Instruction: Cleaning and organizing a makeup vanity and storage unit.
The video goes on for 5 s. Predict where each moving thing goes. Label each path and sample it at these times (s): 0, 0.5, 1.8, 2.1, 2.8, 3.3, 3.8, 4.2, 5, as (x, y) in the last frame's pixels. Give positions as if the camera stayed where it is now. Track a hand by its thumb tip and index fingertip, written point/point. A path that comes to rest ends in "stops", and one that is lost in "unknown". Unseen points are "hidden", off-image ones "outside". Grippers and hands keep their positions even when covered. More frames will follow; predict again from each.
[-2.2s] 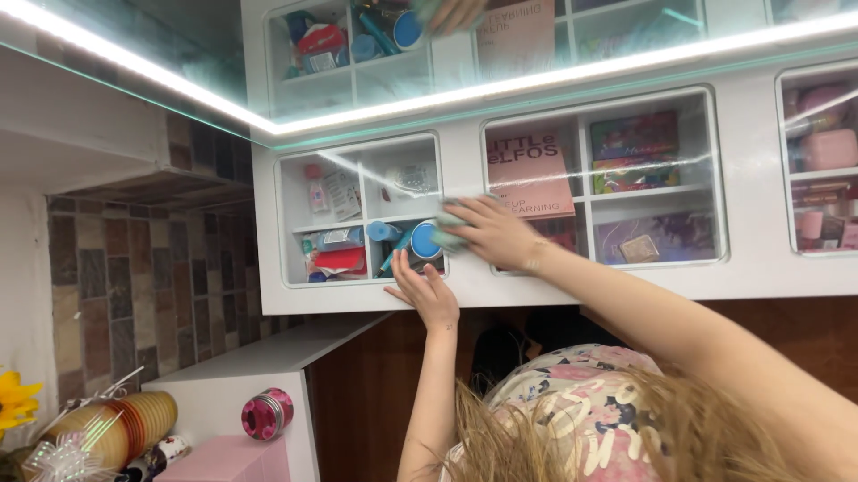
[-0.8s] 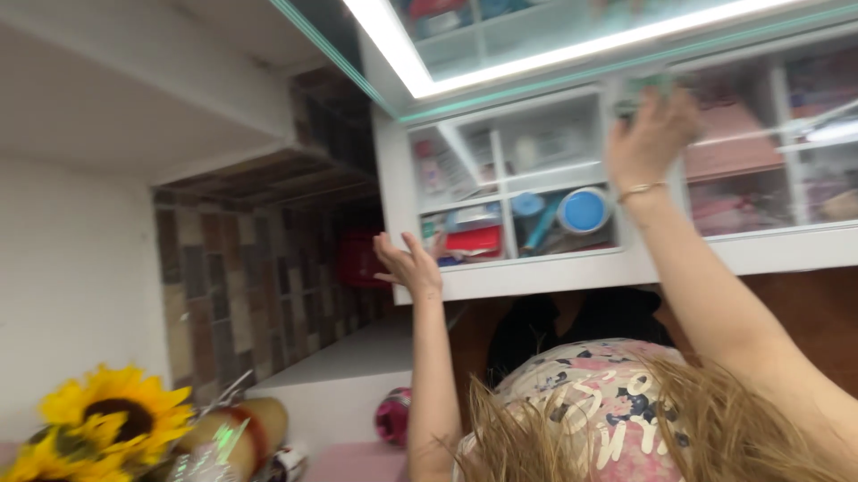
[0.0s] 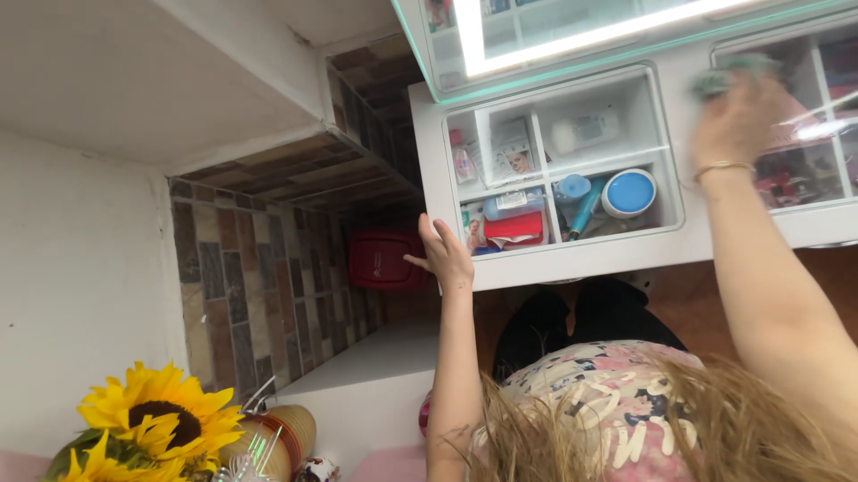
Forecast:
green cleaning cloth: (731, 78) (422, 206) (683, 166) (624, 153) (530, 263) (667, 224) (770, 209) outside outside
left hand: (437, 221)/(422, 214) (433, 237)/(423, 219) (402, 265)/(409, 245) (395, 269)/(404, 249) (470, 259)/(449, 254) (600, 273)/(576, 260) (674, 253)/(652, 237) (813, 197)/(798, 170) outside
right hand: (699, 101)/(706, 78) (436, 229)/(417, 205) (673, 198)/(674, 173) (598, 179)/(624, 147) (551, 284)/(528, 260) (680, 250)/(667, 223) (778, 233)/(771, 204) outside outside

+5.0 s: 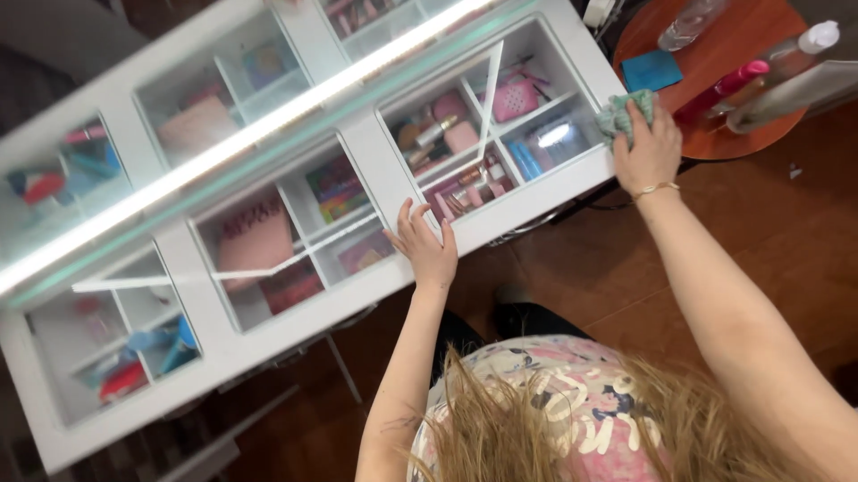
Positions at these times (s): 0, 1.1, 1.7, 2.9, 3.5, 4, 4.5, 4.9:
green cleaning cloth: (626, 116) (319, 261) (201, 331) (125, 396) (123, 309) (158, 249) (204, 402) (224, 406)
left hand: (445, 224)/(426, 208) (294, 367)/(277, 365) (244, 440)/(228, 443) (145, 441)/(138, 446) (145, 435)/(150, 424) (151, 434)/(156, 417) (193, 427)/(197, 403) (224, 416)/(221, 412)
right hand: (617, 138)/(627, 104) (328, 281)/(309, 260) (211, 352)/(189, 336) (142, 383)/(121, 391) (153, 324)/(136, 320) (187, 281)/(161, 271) (197, 391)/(196, 394) (219, 405)/(217, 394)

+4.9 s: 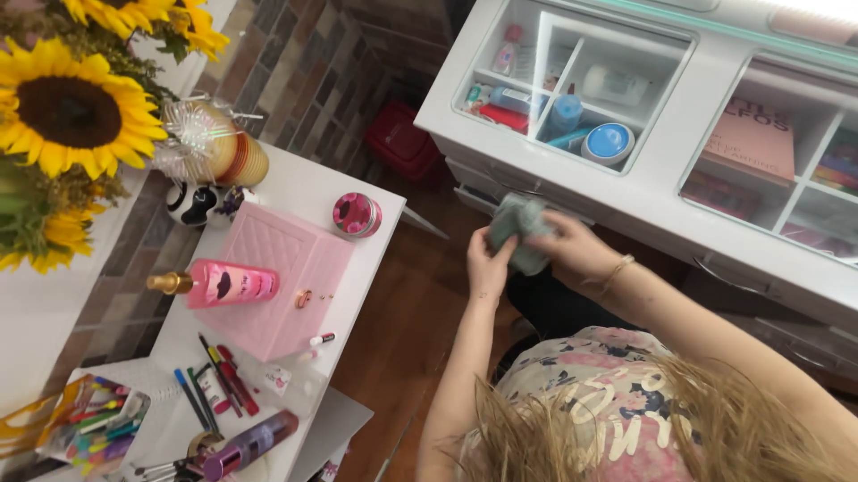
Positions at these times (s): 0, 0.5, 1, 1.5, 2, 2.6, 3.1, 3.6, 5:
green cleaning cloth: (521, 230) (679, 125) (427, 165) (476, 161) (490, 149) (523, 104) (519, 108) (520, 112) (438, 107)
left hand: (511, 236)/(499, 227) (511, 237)/(507, 234) (436, 221)/(443, 214) (500, 183)/(470, 140) (476, 140)/(461, 114) (398, 161)/(405, 166) (426, 159)/(434, 175) (341, 134)/(356, 138) (394, 188)/(427, 179)
right hand: (538, 230)/(530, 216) (644, 143)/(661, 113) (434, 184)/(419, 164) (483, 151)/(468, 155) (485, 125)/(480, 136) (539, 78)/(526, 83) (535, 85)/(524, 93) (534, 89)/(524, 99) (447, 122)/(438, 99)

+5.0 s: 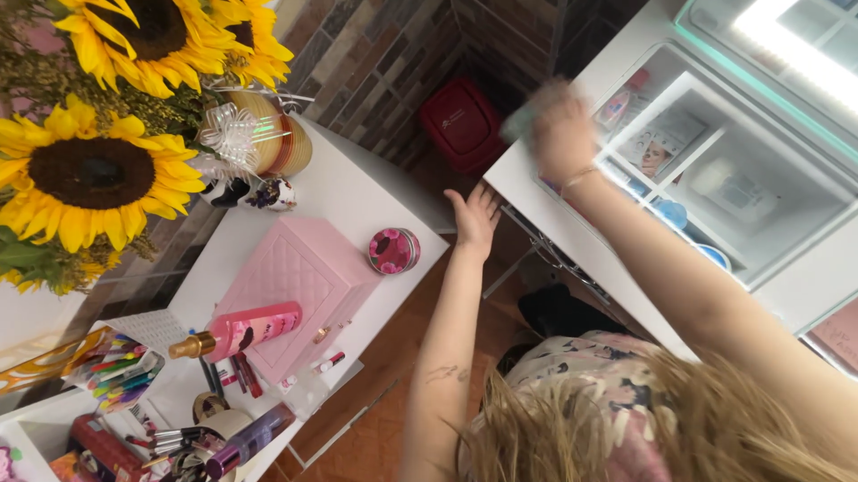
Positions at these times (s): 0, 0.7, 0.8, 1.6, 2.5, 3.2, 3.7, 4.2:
green cleaning cloth: (528, 118) (501, 155) (578, 70) (537, 128) (538, 106) (494, 196) (582, 64) (629, 77)
left hand: (447, 189)/(482, 181) (428, 208)/(468, 190) (426, 209)/(466, 191) (443, 202)/(477, 189) (451, 209)/(484, 198) (459, 215)/(491, 204) (453, 216)/(488, 202) (452, 220)/(483, 206)
right hand: (533, 139)/(532, 109) (528, 162)/(505, 137) (573, 122)/(553, 89) (546, 150)/(544, 112) (568, 84)/(573, 81) (518, 179)/(522, 175) (572, 107)/(582, 69) (606, 111)/(604, 86)

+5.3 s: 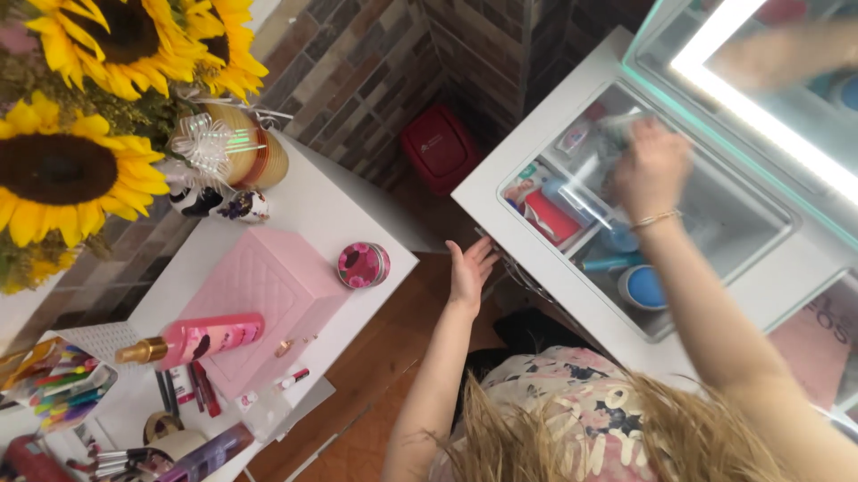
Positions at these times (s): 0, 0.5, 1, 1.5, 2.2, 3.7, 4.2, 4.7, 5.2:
green cleaning cloth: (627, 133) (716, 147) (616, 286) (756, 200) (647, 254) (740, 274) (630, 282) (513, 239) (583, 136)
left hand: (447, 240)/(489, 232) (466, 288)/(505, 271) (523, 290)/(551, 272) (560, 297)/(566, 271) (530, 327)/(531, 299) (540, 352)/(559, 334) (519, 311)/(539, 296) (480, 253)/(504, 246) (485, 246)/(486, 234)
right hand: (634, 152)/(632, 131) (699, 171)/(702, 147) (625, 301)/(622, 268) (753, 216)/(760, 192) (639, 272)/(639, 253) (743, 292)/(741, 269) (651, 291)/(634, 271) (532, 249)/(519, 223) (582, 159)/(591, 132)

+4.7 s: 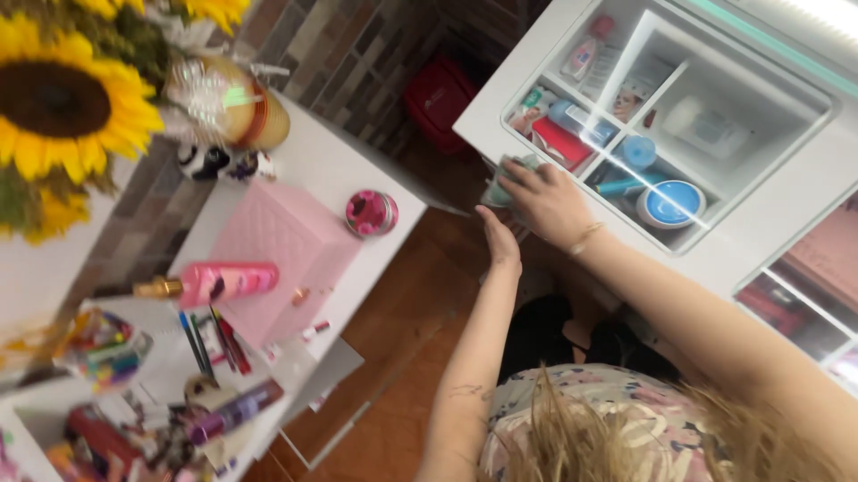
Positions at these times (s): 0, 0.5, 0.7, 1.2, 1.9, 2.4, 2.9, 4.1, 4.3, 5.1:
green cleaning cloth: (509, 182) (574, 60) (543, 189) (793, 123) outside outside outside outside outside outside
left hand: (480, 206)/(507, 197) (483, 195)/(485, 186) (509, 190)/(482, 171) (633, 223)/(615, 185) (746, 247)/(728, 210) outside outside outside outside (662, 338)/(649, 334)
right hand: (531, 190)/(513, 164) (575, 86)/(582, 54) (572, 193)/(550, 169) (804, 144)/(797, 116) outside outside outside outside outside outside

